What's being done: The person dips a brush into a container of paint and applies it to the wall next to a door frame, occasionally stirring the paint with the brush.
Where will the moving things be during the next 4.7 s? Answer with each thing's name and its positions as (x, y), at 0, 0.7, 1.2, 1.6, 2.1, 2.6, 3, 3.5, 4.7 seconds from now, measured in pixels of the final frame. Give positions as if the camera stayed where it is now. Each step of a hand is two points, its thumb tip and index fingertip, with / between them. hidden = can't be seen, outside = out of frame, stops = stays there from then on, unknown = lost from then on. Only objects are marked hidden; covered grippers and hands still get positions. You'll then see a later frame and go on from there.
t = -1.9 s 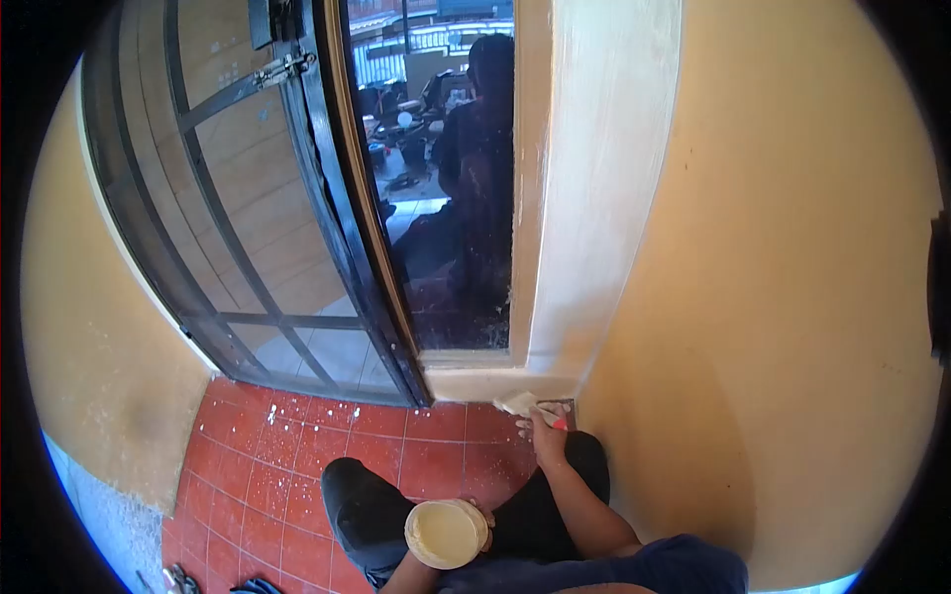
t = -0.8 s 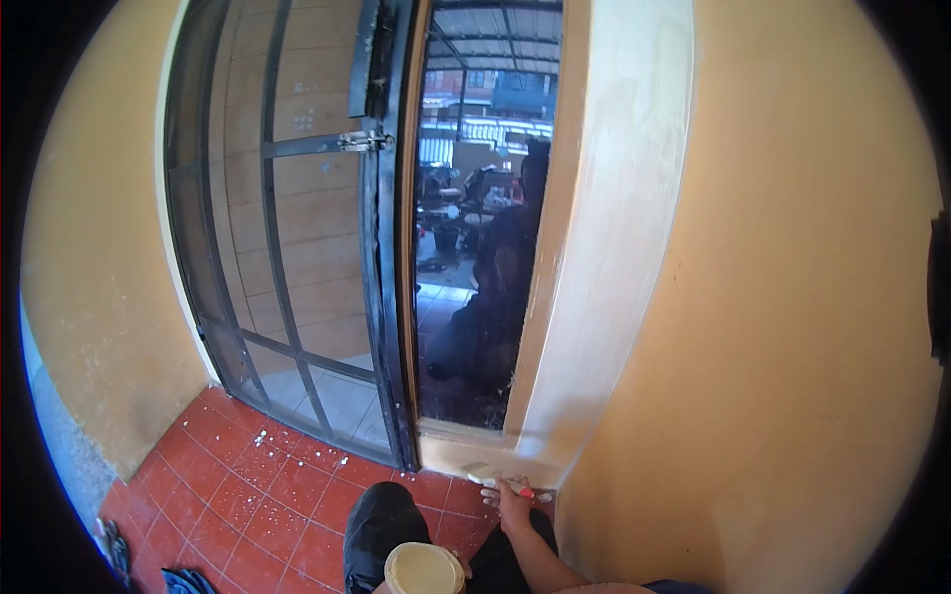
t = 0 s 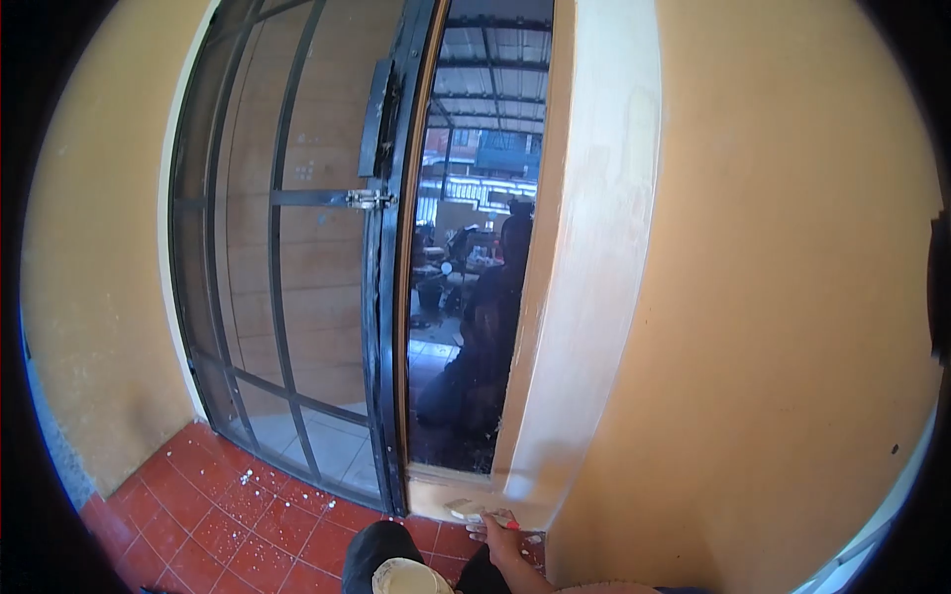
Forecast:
plastic paint cup: (409, 579) (406, 574) (401, 580) (396, 586) outside (375, 574) (405, 528) (432, 469) (421, 490)
paintbrush with red-tipped handle: (484, 517) (484, 512) (486, 510) (489, 512) (499, 515) (508, 515) (497, 522) (540, 506) (539, 471)
left hand: (403, 551)/(444, 558) (400, 557)/(442, 566) (396, 564)/(438, 572) (393, 572)/(434, 581) (365, 590)/(414, 590) (385, 560)/(419, 560) (417, 520)/(444, 520) (436, 462)/(468, 463) (413, 489)/(443, 486)
right hand: (483, 515)/(491, 511) (483, 509)/(490, 506) (487, 508)/(494, 502) (490, 510)/(498, 504) (498, 509)/(503, 509) (511, 513)/(516, 513) (501, 521)/(505, 522) (542, 509)/(547, 510) (541, 479)/(548, 480)

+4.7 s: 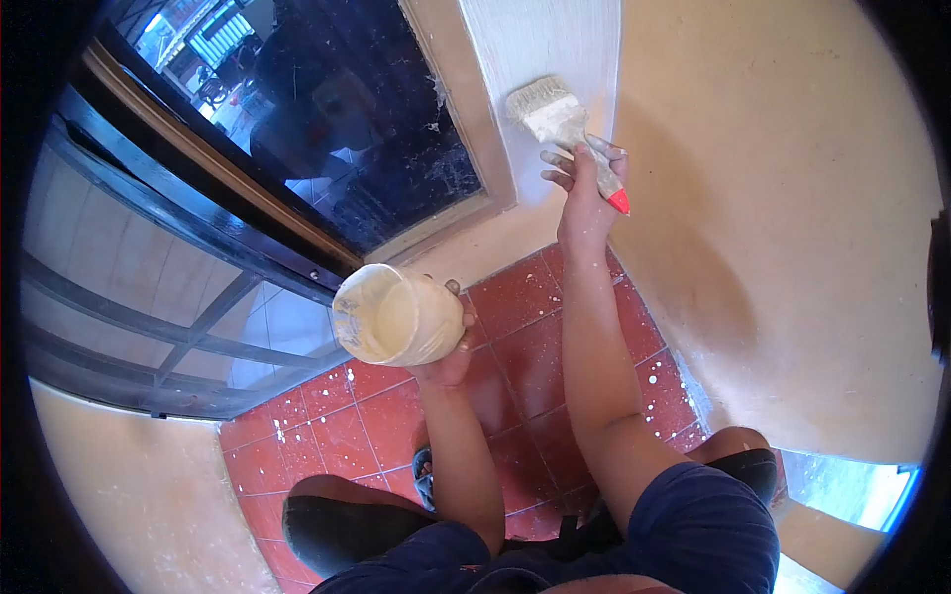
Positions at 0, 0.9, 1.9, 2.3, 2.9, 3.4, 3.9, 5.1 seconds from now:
plastic paint cup: (395, 315) (447, 330) (419, 333) (423, 340) (414, 337) (507, 311) (537, 320) (538, 330)
paintbrush with red-tipped handle: (571, 137) (556, 205) (590, 173) (568, 227) (614, 157) (711, 180) (675, 166) (674, 167)
left hand: (382, 325)/(423, 275) (382, 333)/(420, 292) (409, 325)/(451, 281) (407, 337)/(449, 288) (386, 337)/(431, 289) (461, 310)/(520, 277) (497, 325)/(566, 299) (505, 333)/(571, 314)
right hand: (585, 149)/(595, 145) (561, 206)/(572, 204) (592, 181)/(605, 179) (567, 222)/(578, 219) (626, 172)/(638, 170) (730, 192)/(730, 188) (680, 165)/(678, 161) (686, 165)/(683, 160)

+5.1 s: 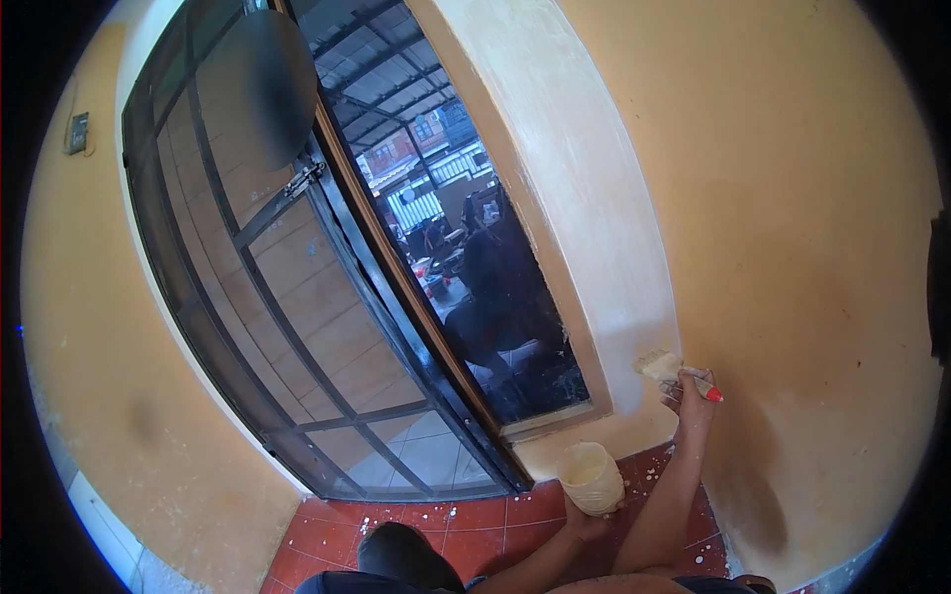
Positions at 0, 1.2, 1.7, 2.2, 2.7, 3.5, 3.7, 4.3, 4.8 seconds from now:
plastic paint cup: (590, 478) (581, 476) (549, 457) (562, 441) (561, 450) (586, 479) (583, 480) (582, 480) (577, 450)
paintbrush with red-tipped handle: (679, 374) (645, 386) (579, 381) (551, 391) (546, 432) (568, 458) (564, 463) (559, 460) (559, 450)
left hand: (569, 476)/(614, 471) (554, 478)/(596, 462) (509, 464)/(547, 440) (528, 448)/(568, 426) (529, 453)/(568, 430) (554, 480)/(595, 450) (552, 480)/(593, 450) (545, 481)/(591, 450) (542, 461)/(578, 434)
right hand: (684, 372)/(688, 369) (651, 382)/(655, 383) (589, 388)/(593, 368) (544, 399)/(561, 376) (548, 442)/(548, 428) (569, 466)/(568, 454) (567, 468)/(564, 457) (559, 466)/(558, 456) (560, 458)/(557, 445)

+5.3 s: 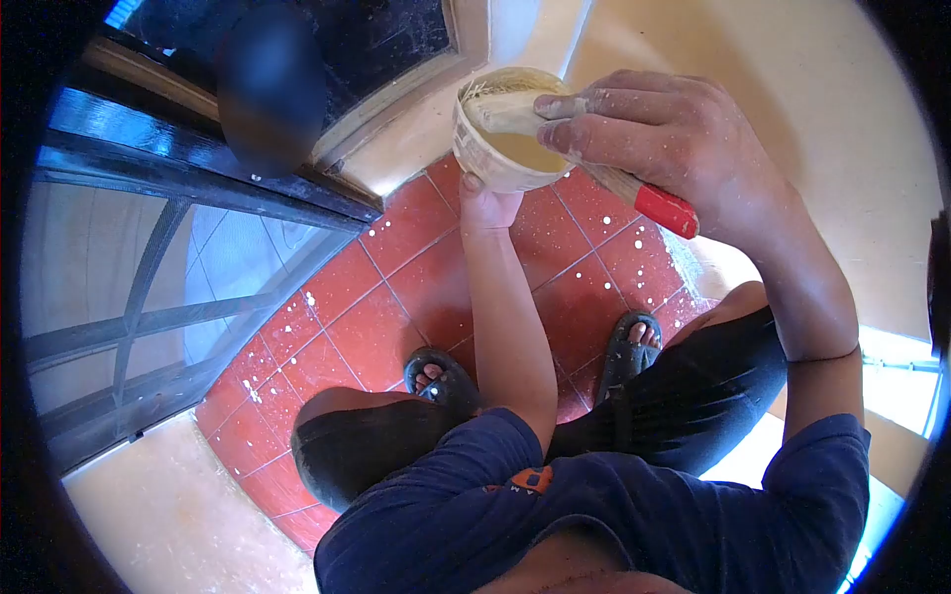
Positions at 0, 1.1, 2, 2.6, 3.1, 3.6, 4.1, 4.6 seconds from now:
plastic paint cup: (511, 131) (510, 147) (471, 140) (431, 145) (430, 162) (402, 155) (398, 210) (453, 184)
paintbrush with red-tipped handle: (580, 148) (577, 174) (572, 86) (526, 73) (498, 74) hidden (632, 68) outside
left hand: (473, 181)/(484, 104) (469, 196)/(477, 117) (413, 171)/(440, 124) (380, 187)/(412, 132) (372, 204)/(399, 140) (362, 215)/(391, 141) (391, 258)/(413, 155) (429, 234)/(467, 139)
right hand: (599, 159)/(571, 134) (590, 195)/(569, 161) (592, 107)/(578, 73) (561, 89)/(548, 57) (548, 72)/(528, 41) unknown

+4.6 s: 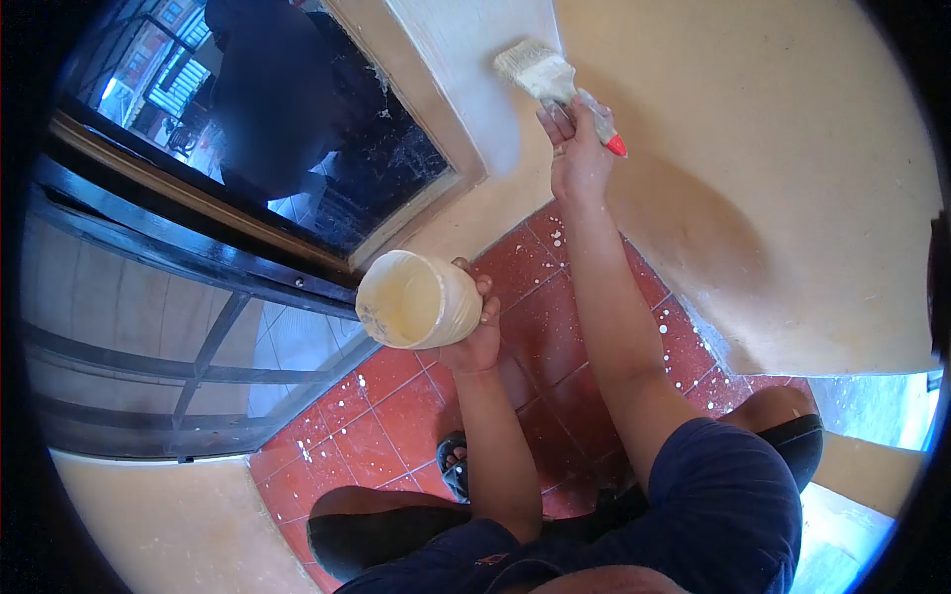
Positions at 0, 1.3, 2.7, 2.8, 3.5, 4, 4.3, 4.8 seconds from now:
plastic paint cup: (418, 300) (435, 287) (438, 297) (438, 301) (453, 298) (459, 297) (468, 296) (478, 299)
paintbrush with red-tipped handle: (562, 92) (562, 172) (591, 177) (579, 149) (587, 173) (569, 31) (565, 131) (526, 52)
left hand: (399, 338)/(428, 264) (399, 311)/(435, 252) (402, 310)/(433, 260) (403, 305)/(432, 259) (415, 303)/(445, 260) (418, 298)/(448, 259) (423, 299)/(450, 259) (432, 300)/(462, 262)
right hand: (575, 103)/(581, 97) (567, 170)/(574, 166) (591, 167)/(594, 163) (580, 144)/(584, 138) (585, 161)/(588, 160) (585, 32)/(587, 27) (567, 126)/(574, 122) (539, 55)/(549, 50)

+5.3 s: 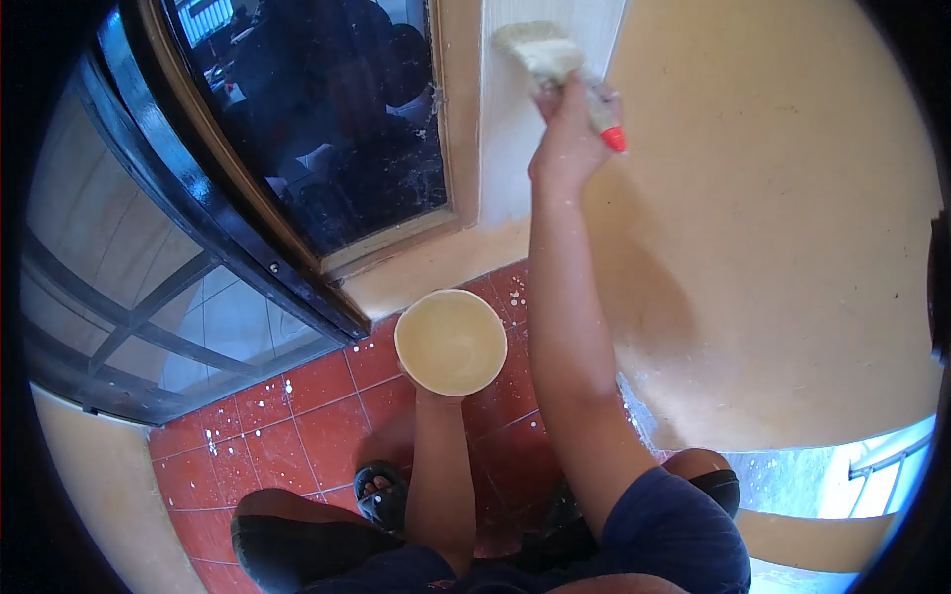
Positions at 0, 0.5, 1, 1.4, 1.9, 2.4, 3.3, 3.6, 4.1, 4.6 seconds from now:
plastic paint cup: (450, 343) (450, 341) (452, 341) (451, 346) (437, 344) (443, 342) (428, 346) (415, 351) (430, 348) (438, 337)
paintbrush with red-tipped handle: (563, 79) (528, 137) (524, 174) (589, 49) (519, 255) (539, 176) (544, 265) (552, 231) (555, 271) (568, 219)
left hand: (406, 334)/(443, 305) (403, 330)/(439, 304) (400, 327)/(435, 299) (395, 334)/(426, 298) (394, 326)/(444, 296) (398, 324)/(446, 291) (401, 330)/(437, 292) (392, 331)/(422, 297) (401, 328)/(425, 292) (415, 321)/(448, 284)
right hand: (577, 78)/(583, 80) (534, 129)/(536, 144) (526, 174)/(526, 183) (581, 36)/(588, 54) (515, 249)/(519, 253) (543, 181)/(550, 183) (544, 265)/(556, 264) (558, 221)/(562, 220) (557, 267)/(565, 267) (579, 226)/(574, 223)

